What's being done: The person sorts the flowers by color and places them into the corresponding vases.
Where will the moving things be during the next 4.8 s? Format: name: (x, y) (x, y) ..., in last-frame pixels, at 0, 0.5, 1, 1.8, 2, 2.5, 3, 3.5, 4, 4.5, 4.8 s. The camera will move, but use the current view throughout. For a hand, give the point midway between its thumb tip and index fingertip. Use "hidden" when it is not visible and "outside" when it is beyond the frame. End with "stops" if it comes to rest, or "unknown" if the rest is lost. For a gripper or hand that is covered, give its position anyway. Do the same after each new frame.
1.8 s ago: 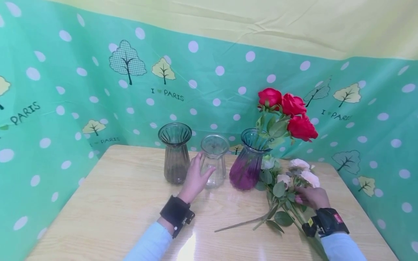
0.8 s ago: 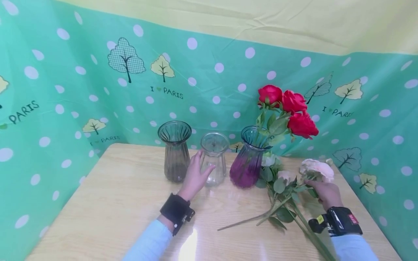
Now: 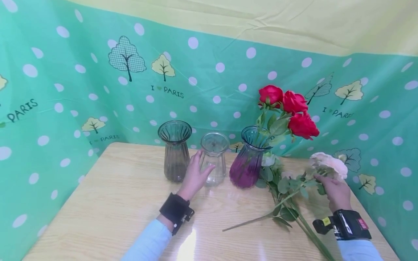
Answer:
pink peony sprig with two blooms and a bud: (321, 170) (319, 172) (324, 169) (350, 162) (347, 158) (335, 153) (320, 139) (305, 136) (288, 132) (269, 130) (257, 129)
right hand: (319, 182) (315, 181) (317, 178) (325, 167) (319, 162) (303, 155) (291, 144) (281, 141) (269, 137) (251, 139) (243, 142)

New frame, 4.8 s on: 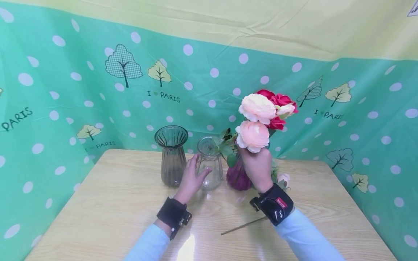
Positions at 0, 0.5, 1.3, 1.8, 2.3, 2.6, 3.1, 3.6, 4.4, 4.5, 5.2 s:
pink peony sprig with two blooms and a bud: (252, 131) (232, 132) (225, 121) (229, 117) stops
single pink rose: (283, 182) (283, 182) (283, 182) (283, 182) (283, 182) (283, 182) (283, 182) (283, 182) (285, 180) (286, 179) (296, 180)
right hand: (239, 144) (224, 148) (219, 133) (222, 131) (227, 131) (234, 143) (265, 181) (284, 200) (274, 196) (275, 193) (280, 188)

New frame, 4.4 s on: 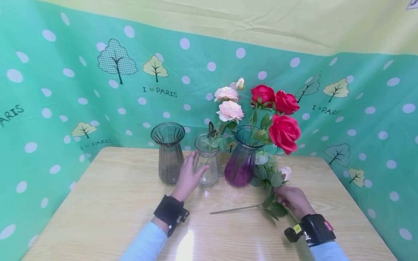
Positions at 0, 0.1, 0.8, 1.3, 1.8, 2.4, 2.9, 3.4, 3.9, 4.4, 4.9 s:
single pink rose: (283, 177) (284, 176) (294, 177) (299, 173) (316, 169) (326, 161) (310, 160) (293, 157) (282, 146) (273, 134) (275, 124)
right hand: (272, 193) (273, 190) (278, 185) (281, 179) (298, 168) (299, 157) (278, 155) (262, 153) (253, 145) (246, 136) (248, 127)

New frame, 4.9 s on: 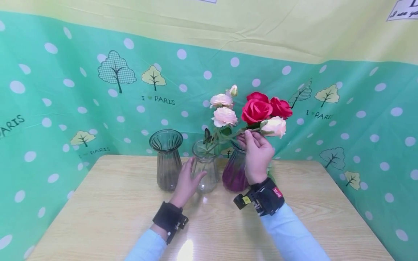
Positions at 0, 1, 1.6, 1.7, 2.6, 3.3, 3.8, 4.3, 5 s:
single pink rose: (268, 128) (248, 123) (240, 123) (238, 123) (234, 129) (239, 133) stops
right hand: (243, 131) (228, 132) (222, 135) (220, 135) (215, 139) (217, 141) (231, 152) (263, 162) (281, 183)

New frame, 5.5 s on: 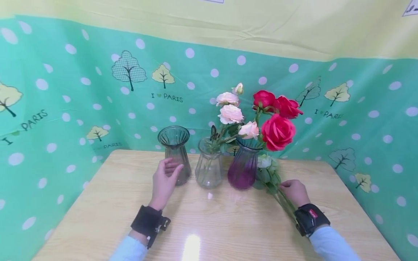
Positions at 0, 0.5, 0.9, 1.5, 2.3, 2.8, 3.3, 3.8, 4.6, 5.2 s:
large pale green rose: (265, 163) (264, 163) (265, 164) (292, 154) (319, 168) (312, 165) (304, 161) (292, 160) (272, 143) (254, 122)
left hand: (175, 163) (167, 161) stops
right hand: (279, 189) (276, 188) (275, 189) (286, 177) (283, 165) (271, 153) (257, 150) (243, 147) (225, 137) (209, 127)

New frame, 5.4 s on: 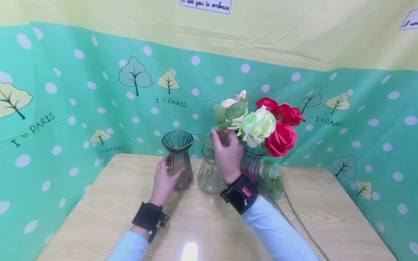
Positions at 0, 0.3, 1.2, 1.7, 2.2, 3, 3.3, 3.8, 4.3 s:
large pale green rose: (254, 126) (248, 121) (225, 120) (214, 125) (211, 120) (206, 121) stops
right hand: (211, 132) (207, 130) (193, 135) (188, 140) (187, 138) (199, 138) (214, 147) (252, 177) (277, 194)

